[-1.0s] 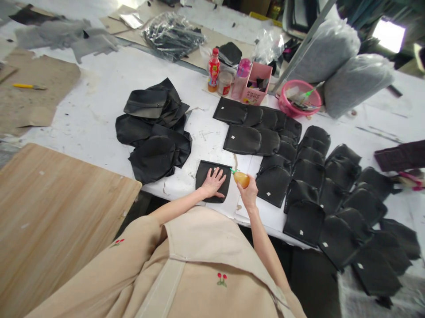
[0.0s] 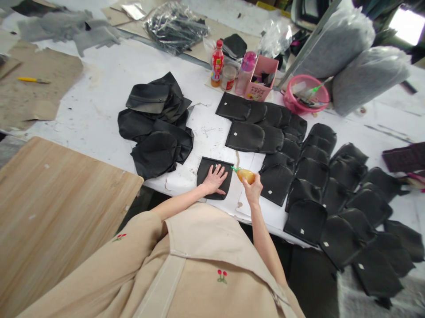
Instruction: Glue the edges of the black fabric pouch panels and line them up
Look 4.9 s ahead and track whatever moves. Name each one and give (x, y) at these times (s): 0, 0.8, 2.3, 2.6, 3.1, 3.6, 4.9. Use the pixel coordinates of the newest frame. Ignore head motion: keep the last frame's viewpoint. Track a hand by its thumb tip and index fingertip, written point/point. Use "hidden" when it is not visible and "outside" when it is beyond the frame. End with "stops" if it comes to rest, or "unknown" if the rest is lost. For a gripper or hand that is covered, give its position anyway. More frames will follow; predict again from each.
glue squeeze bottle with green nozzle: (246, 177) (246, 189) (244, 207) (243, 208) (242, 212) stops
right hand: (244, 177)/(249, 175) (244, 190)/(250, 188) (241, 209)/(247, 206) (240, 210)/(247, 207) (239, 215)/(245, 211) (240, 213)/(245, 209) (240, 216)/(248, 211)

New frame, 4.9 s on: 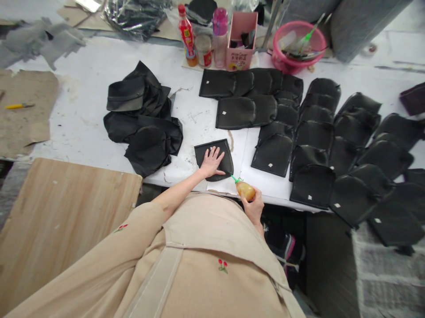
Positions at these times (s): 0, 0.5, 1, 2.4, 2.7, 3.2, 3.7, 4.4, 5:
glue squeeze bottle with green nozzle: (246, 190) (248, 185) (245, 188) (234, 193) (235, 189) (244, 191) (251, 191) (244, 191) (244, 191)
right hand: (242, 193)/(250, 187) (245, 189)/(253, 184) (242, 191)/(250, 186) (233, 197)/(238, 189) (232, 194)/(239, 186) (244, 193)/(249, 190) (251, 193)/(258, 192) (241, 194)/(249, 188) (240, 194)/(249, 188)

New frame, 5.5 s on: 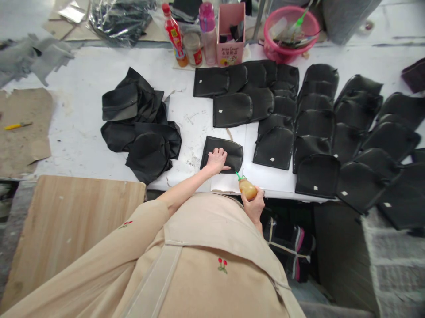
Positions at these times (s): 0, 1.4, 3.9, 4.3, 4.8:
glue squeeze bottle with green nozzle: (248, 189) (223, 185) (290, 211) (300, 218) (307, 222)
black fabric pouch panel: (222, 155) (223, 155) hidden (264, 164) (286, 155)
right hand: (243, 192)/(253, 186) (219, 188)/(229, 183) (296, 218)/(288, 211) (305, 223)/(298, 216) (312, 226)/(304, 219)

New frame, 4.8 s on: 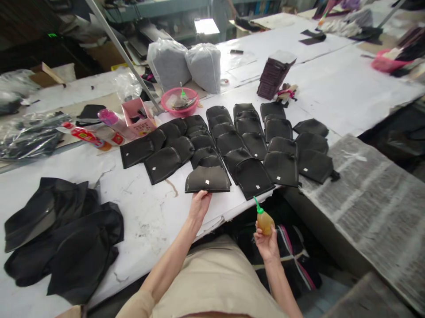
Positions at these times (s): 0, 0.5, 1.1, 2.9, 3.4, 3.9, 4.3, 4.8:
glue squeeze bottle with green nozzle: (265, 222) (268, 220) (270, 219) (375, 199) (300, 209) (229, 210) (205, 211) (194, 215)
black fabric pouch panel: (208, 180) (217, 188) (218, 190) hidden hidden (207, 193) stops
small crumpled black fabric scrap: (335, 176) (335, 176) (335, 176) (363, 183) (288, 199) (207, 210) (169, 201) (162, 196)
left hand: (208, 192)/(202, 187) (223, 206)/(216, 203) (224, 209)/(219, 207) unknown
right hand: (269, 223)/(263, 220) (272, 221)/(266, 219) (275, 221)/(269, 218) (377, 200)/(378, 197) (314, 214)/(297, 204) (236, 214)/(230, 208) (208, 212)/(206, 207) (195, 215)/(196, 210)

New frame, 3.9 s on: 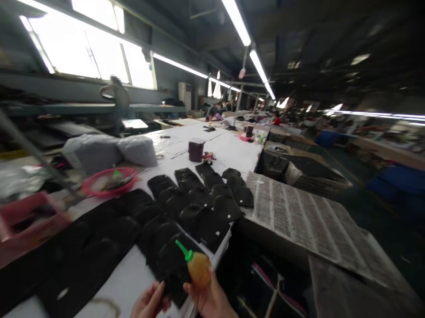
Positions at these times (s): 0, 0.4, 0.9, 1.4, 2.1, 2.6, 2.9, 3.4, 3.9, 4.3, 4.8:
glue squeeze bottle with green nozzle: (199, 269) (173, 289) (160, 307) (158, 310) outside outside outside outside outside outside outside
small crumpled black fabric scrap: (175, 288) (110, 316) outside outside outside outside outside outside outside outside outside
left hand: (165, 282)/(167, 299) (102, 312)/outside outside outside outside outside outside outside outside outside outside
right hand: (206, 266)/(199, 266) (177, 286)/(173, 286) (162, 303)/(161, 299) (158, 314)/(162, 300) outside outside outside/(158, 314) outside outside outside outside

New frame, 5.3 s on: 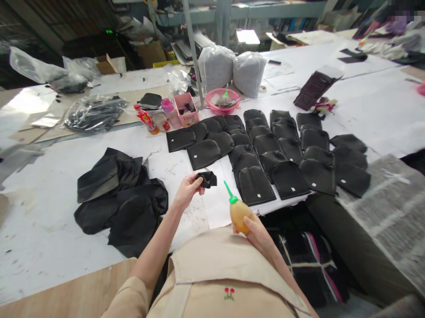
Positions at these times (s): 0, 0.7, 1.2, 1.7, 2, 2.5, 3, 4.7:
glue squeeze bottle with green nozzle: (241, 216) (238, 216) (237, 220) (240, 217) (241, 215) (246, 217) (260, 213) (297, 205)
small crumpled black fabric scrap: (207, 179) (220, 187) (216, 188) (213, 183) (216, 187) (216, 187) (242, 204) hidden
left hand: (203, 176)/(202, 180) (218, 187)/(218, 191) (222, 187)/(217, 188) (212, 180)/(211, 184) (214, 185)/(215, 189) (209, 185)/(213, 189) (242, 204)/(244, 203) (184, 217)/(183, 212)
right hand: (243, 216)/(235, 209) (236, 217)/(234, 210) (241, 214)/(230, 218) unknown

